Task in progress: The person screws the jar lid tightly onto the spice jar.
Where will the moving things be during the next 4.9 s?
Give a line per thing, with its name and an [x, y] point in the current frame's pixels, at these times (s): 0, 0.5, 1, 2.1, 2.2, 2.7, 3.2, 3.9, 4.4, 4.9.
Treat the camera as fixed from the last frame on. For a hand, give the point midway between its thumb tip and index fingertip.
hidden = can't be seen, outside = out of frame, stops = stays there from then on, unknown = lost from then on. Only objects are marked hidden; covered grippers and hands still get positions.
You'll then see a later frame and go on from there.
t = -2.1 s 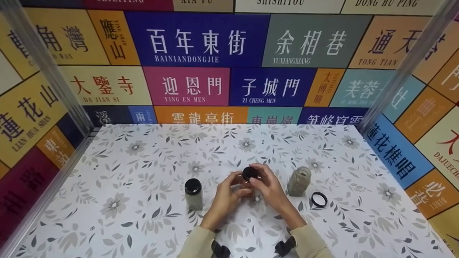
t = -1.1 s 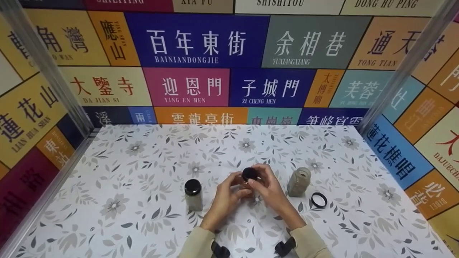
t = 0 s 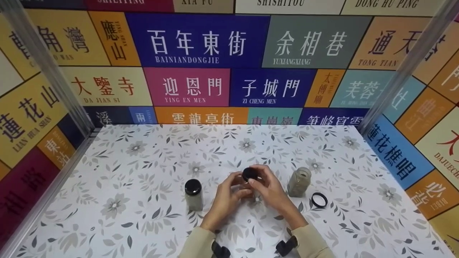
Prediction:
left hand: [253, 178] [253, 178] [254, 179] [254, 178] [253, 178] [254, 176] [257, 169] [285, 166] [293, 173] [300, 174]
right hand: [254, 170] [255, 170] [253, 171] [254, 170] [254, 170] [262, 165] [276, 160] [303, 160] [320, 164] [329, 171]

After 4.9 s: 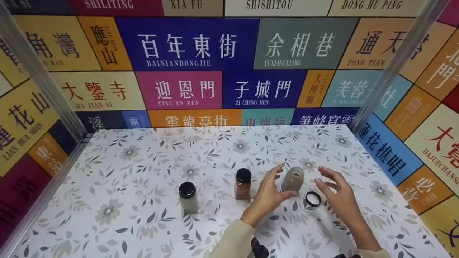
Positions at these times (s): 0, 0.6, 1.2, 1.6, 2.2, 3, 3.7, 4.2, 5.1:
black jar lid: [313, 199] [313, 199] [313, 199] [313, 199] [317, 193] [314, 182] [310, 175] [304, 172] [298, 171]
right hand: [321, 170] [318, 182] [314, 195] [316, 196] [318, 189] [316, 179] [312, 170] [308, 168] [301, 170]

